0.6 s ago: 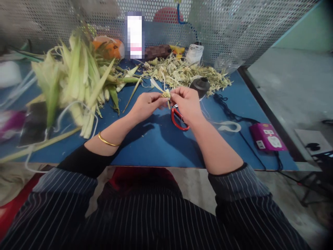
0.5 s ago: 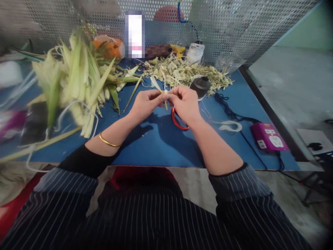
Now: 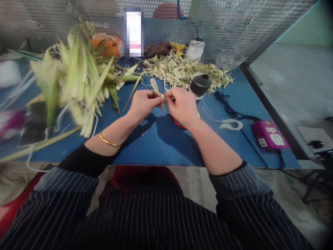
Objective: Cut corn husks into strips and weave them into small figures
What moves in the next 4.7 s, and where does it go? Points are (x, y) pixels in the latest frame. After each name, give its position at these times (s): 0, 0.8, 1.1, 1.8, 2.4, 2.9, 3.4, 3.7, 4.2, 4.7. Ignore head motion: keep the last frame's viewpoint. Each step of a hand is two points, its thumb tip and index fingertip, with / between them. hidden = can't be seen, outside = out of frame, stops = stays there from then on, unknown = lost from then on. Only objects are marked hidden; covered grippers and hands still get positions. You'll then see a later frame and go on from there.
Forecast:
left hand: (166, 99)/(162, 101) (163, 100)/(160, 102) (165, 102)/(162, 102) (166, 99)/(162, 99) (167, 100)/(164, 97) (165, 100)/(163, 96) (165, 96)/(162, 98) (167, 99)/(165, 100) (167, 100)/(166, 100) (172, 100)/(169, 96)
right hand: (169, 98)/(166, 101) (166, 98)/(165, 101) (165, 98)/(167, 103) (168, 96)/(168, 101) (167, 92)/(170, 103) (167, 89)/(169, 103) (166, 92)/(166, 91) (169, 90)/(170, 95) (169, 88)/(170, 95) (169, 83)/(173, 97)

